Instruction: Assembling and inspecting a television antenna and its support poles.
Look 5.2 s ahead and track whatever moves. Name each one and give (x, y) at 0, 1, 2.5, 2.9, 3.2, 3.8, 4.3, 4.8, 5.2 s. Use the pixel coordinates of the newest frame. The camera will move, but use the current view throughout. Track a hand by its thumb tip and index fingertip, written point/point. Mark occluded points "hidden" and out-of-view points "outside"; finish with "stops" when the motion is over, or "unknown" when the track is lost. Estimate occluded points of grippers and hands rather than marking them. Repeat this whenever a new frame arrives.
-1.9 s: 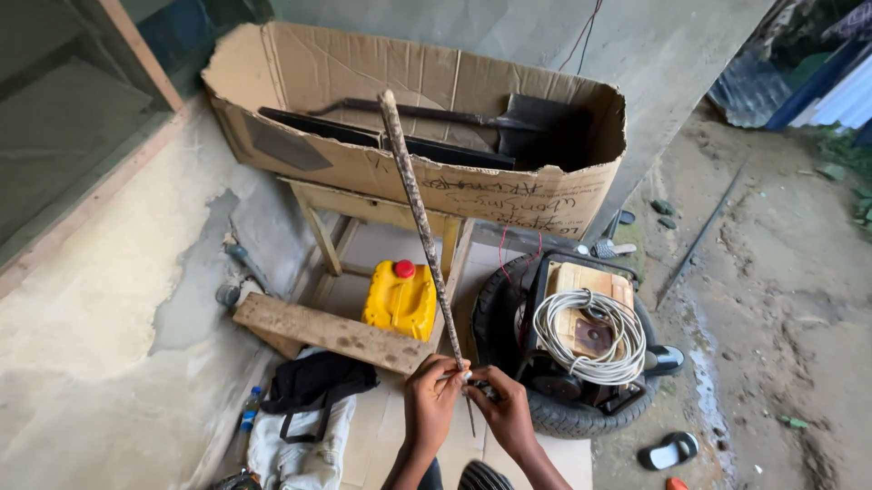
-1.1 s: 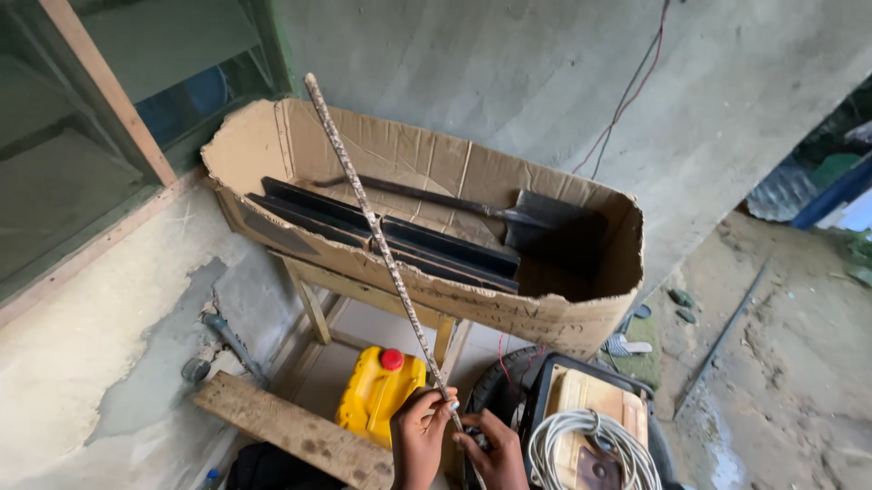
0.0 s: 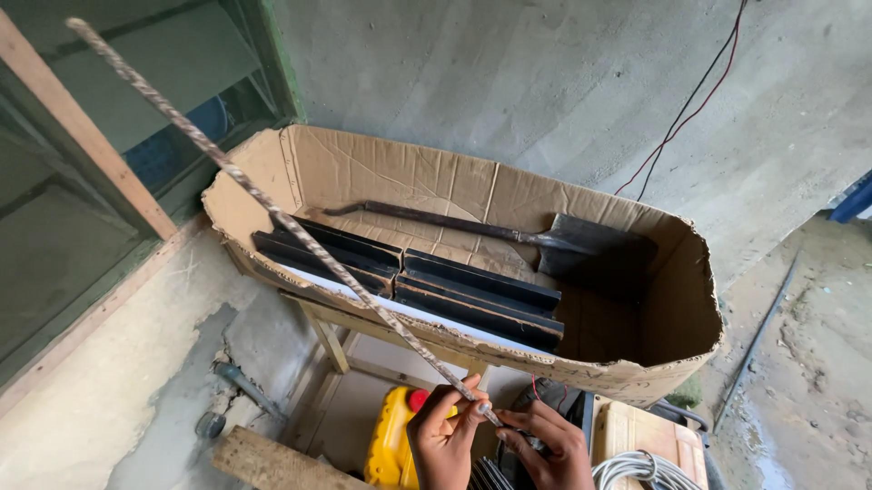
rusty metal rod: (289, 225) (451, 51) (395, 84) (401, 113) (403, 133) (390, 170) (379, 182) (375, 179) (370, 180)
crumpled silver and yellow wrapper: (531, 441) (586, 167) (502, 150) (495, 176) hidden hidden hidden hidden hidden
left hand: (484, 402)/(475, 378) (541, 151)/(528, 131) (474, 146)/(444, 141) (470, 166)/(449, 171) (447, 174)/(439, 190) (447, 197)/(433, 210) (442, 207)/(422, 223) (435, 207)/(420, 210) (409, 198)/(414, 219)
right hand: (500, 437)/(502, 415) (567, 169)/(564, 152) (497, 155)/(491, 142) (490, 180)/(484, 171) (487, 191)/(481, 184) (471, 216)/(465, 210) (460, 234)/(457, 228) (455, 229)/(452, 223) (454, 226)/(450, 221)

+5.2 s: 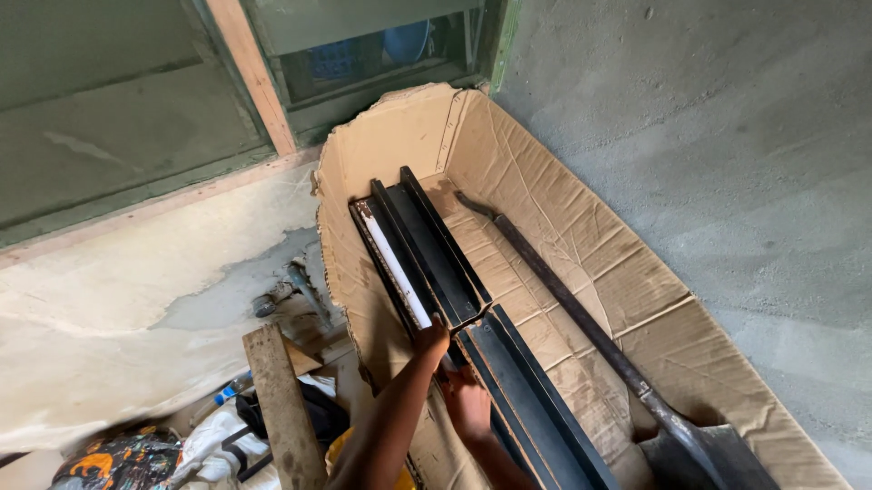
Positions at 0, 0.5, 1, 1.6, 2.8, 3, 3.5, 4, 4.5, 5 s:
left hand: (436, 312)/(438, 335) (413, 300)/(420, 339) (426, 298)/(428, 325) (450, 317)/(440, 332) outside outside outside outside unknown
right hand: (446, 387)/(446, 376) (446, 387)/(445, 380) (443, 382)/(443, 380) (432, 384)/(433, 369) outside outside outside outside unknown

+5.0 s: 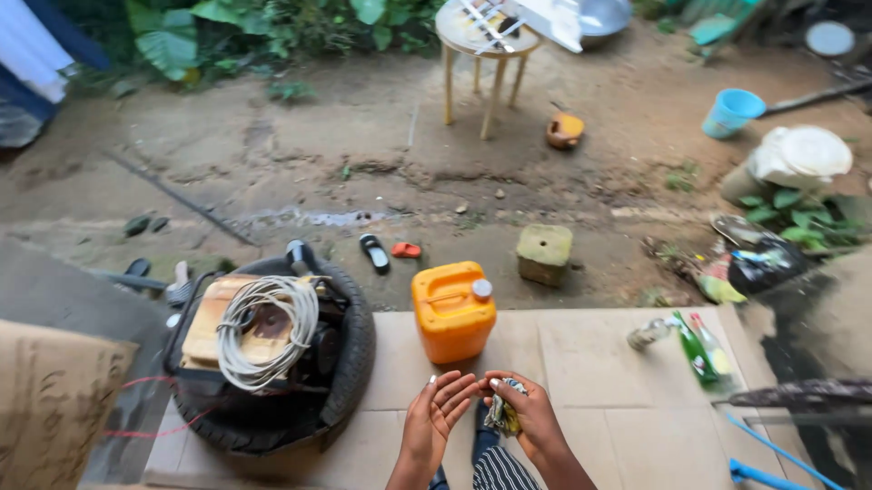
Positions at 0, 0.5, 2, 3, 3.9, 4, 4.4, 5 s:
crumpled silver and yellow wrapper: (504, 406) (653, 399) (625, 205) (533, 140) (500, 145) (497, 138) (464, 120) (423, 104)
left hand: (430, 379)/(456, 374) (582, 352)/(601, 354) (579, 174)/(591, 177) (493, 144)/(499, 141) (467, 156)/(472, 152) (461, 150)/(466, 146) (434, 128)/(440, 125) (398, 109)/(404, 106)
right hand: (496, 381)/(487, 377) (647, 371)/(634, 367) (621, 188)/(612, 190) (522, 130)/(513, 135) (490, 137)/(484, 142) (487, 129)/(481, 134) (456, 112)/(451, 116) (413, 98)/(411, 102)

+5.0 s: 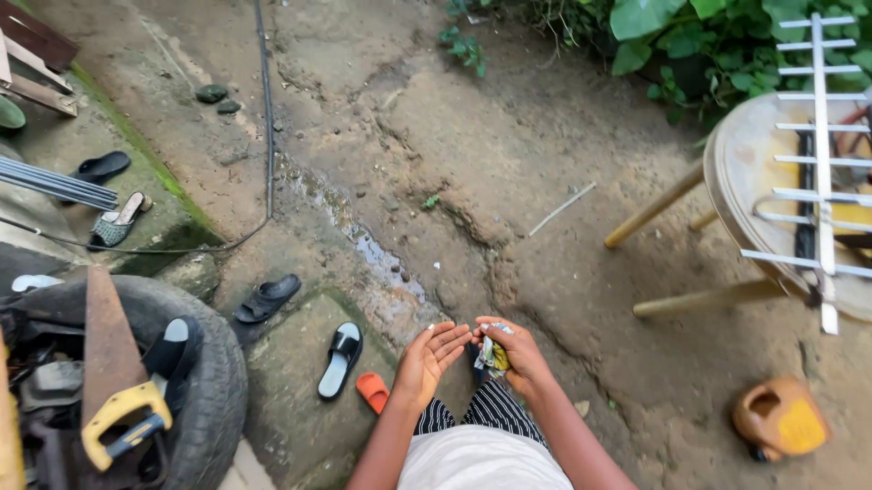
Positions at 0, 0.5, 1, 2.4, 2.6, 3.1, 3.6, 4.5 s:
crumpled silver and yellow wrapper: (492, 353) (508, 206) (478, 136) (302, 13) (275, 17) (175, 26) (68, 43) outside
left hand: (428, 328)/(450, 325) (454, 197)/(470, 196) (429, 129)/(442, 127) (272, 33)/(277, 30) (246, 39)/(252, 37) (140, 45)/(148, 42) (32, 64)/(41, 61) outside
right hand: (486, 325)/(478, 320) (500, 186)/(494, 184) (466, 120)/(459, 123) (286, 10)/(283, 15) (258, 15)/(256, 21) (157, 23)/(155, 28) (47, 42)/(44, 47) outside

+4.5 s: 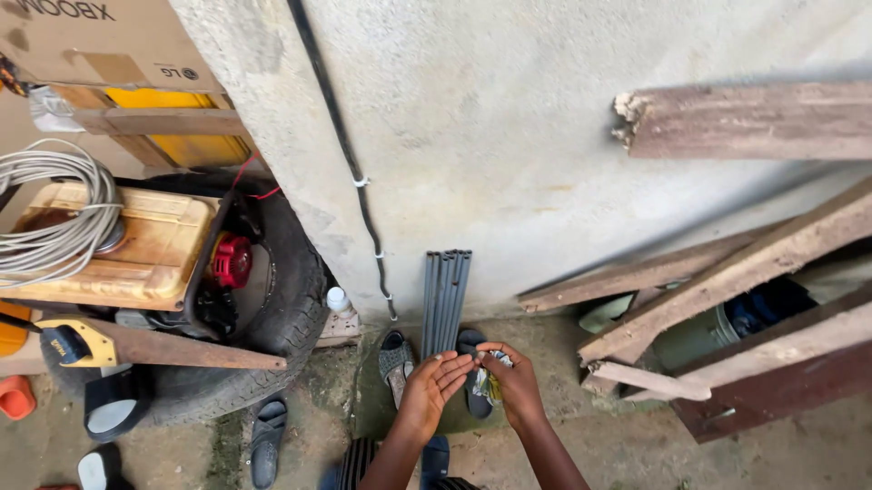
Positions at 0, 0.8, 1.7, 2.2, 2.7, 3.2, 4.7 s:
crumpled silver and yellow wrapper: (489, 381) hidden hidden hidden hidden hidden (431, 301)
pair of grey metal pipes: hidden (416, 261) (422, 266) (424, 267) (421, 260) (420, 259) (419, 304)
left hand: (435, 357)/(454, 355) (409, 255)/(410, 238) (419, 253)/(419, 235) (421, 251)/(426, 241) (420, 257)/(416, 243) (418, 255)/(415, 242) (419, 305)/(421, 294)
right hand: (484, 356)/(478, 351) (429, 255)/(421, 226) (432, 264)/(425, 233) (441, 258)/(432, 226) (433, 262)/(423, 231) (430, 265)/(424, 241) (420, 300)/(415, 287)

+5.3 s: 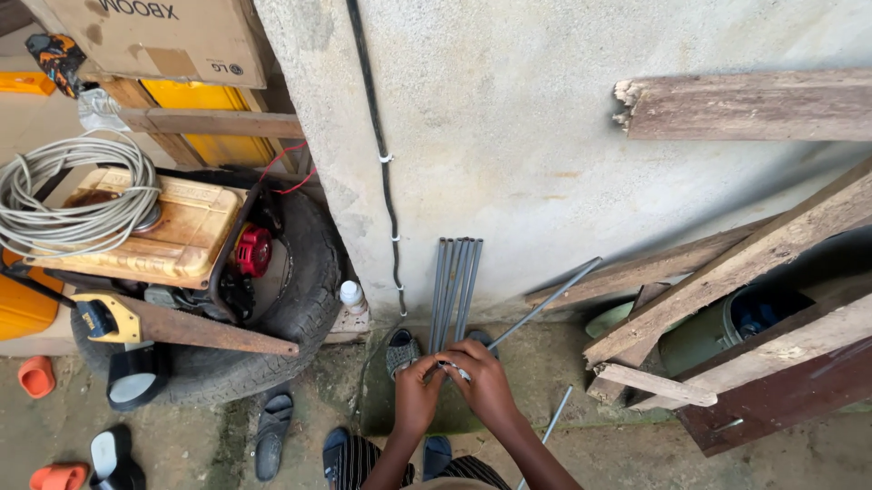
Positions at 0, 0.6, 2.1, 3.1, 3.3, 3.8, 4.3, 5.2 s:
crumpled silver and yellow wrapper: (459, 373) (482, 357) (456, 374) (318, 461) outside outside outside outside
pair of grey metal pipes: (443, 370) (446, 366) (437, 368) (278, 467) outside outside outside outside
left hand: (444, 371)/(446, 354) (448, 371)/(451, 354) (438, 374)/(437, 353) outside/(250, 478) outside outside outside unknown
right hand: (447, 371)/(441, 354) (476, 351)/(475, 329) (441, 384)/(442, 361) (311, 476)/(300, 443) outside outside outside outside

